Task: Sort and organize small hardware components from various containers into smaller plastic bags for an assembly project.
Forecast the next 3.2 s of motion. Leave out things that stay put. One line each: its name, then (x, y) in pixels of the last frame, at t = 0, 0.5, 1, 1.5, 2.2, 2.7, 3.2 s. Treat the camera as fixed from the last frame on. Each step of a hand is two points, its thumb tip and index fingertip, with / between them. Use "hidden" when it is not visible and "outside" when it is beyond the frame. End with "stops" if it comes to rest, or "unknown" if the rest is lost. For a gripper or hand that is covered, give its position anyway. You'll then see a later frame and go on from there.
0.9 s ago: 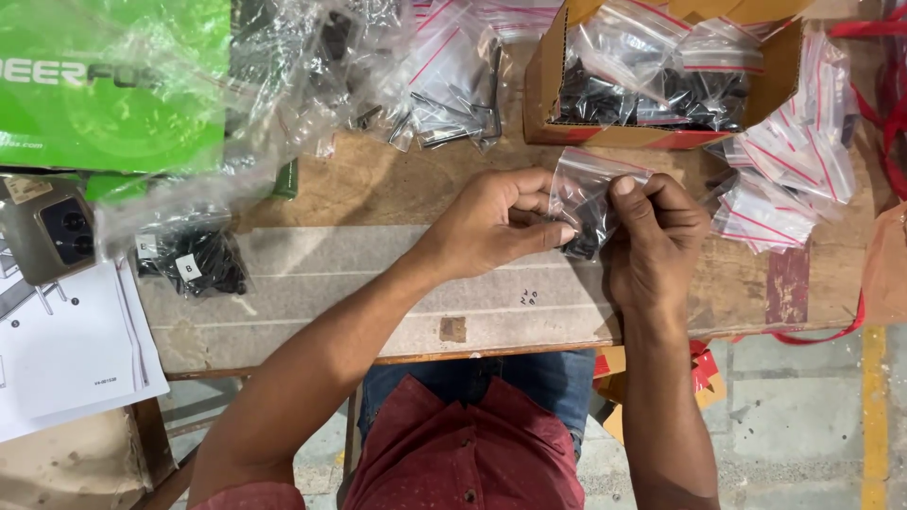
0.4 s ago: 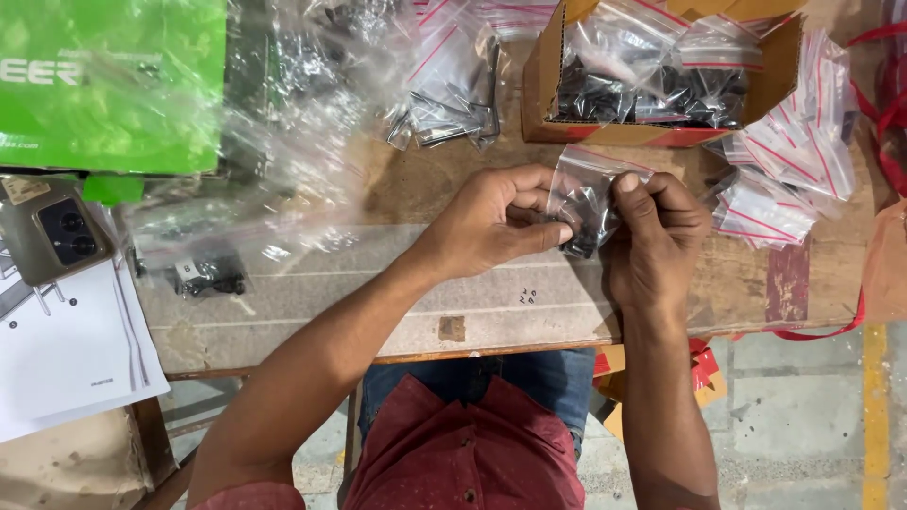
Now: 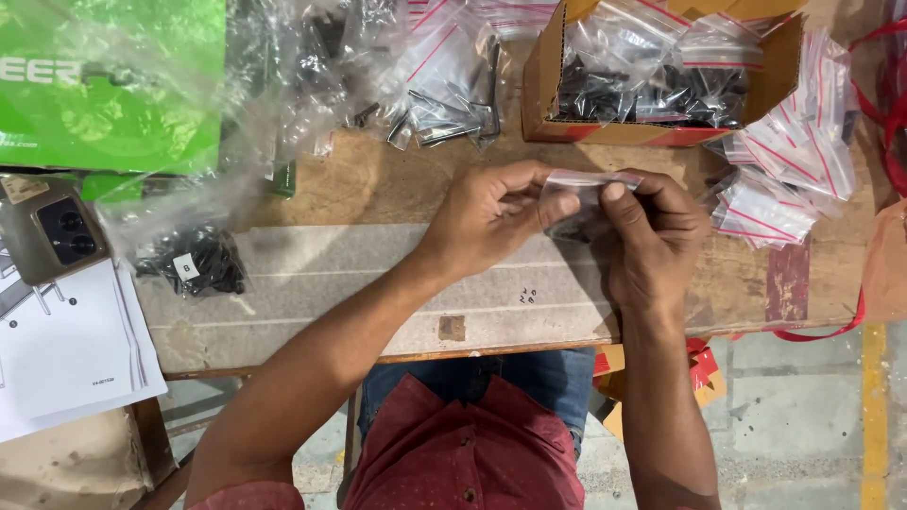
small zip bag of black hardware: (585, 205) (580, 210) (579, 214) (570, 215) stops
left hand: (570, 213)/(579, 187) (568, 205)/(574, 186) (568, 210)/(575, 193) (564, 214)/(568, 204) (570, 211)/(574, 203) (569, 208)/(574, 202) (558, 186)/(566, 172)
right hand: (616, 189)/(617, 181) (593, 203)/(600, 191) (590, 208)/(595, 199) (585, 216)/(594, 208) (579, 221)/(588, 216) (593, 215)/(601, 216) (588, 202)/(601, 192)

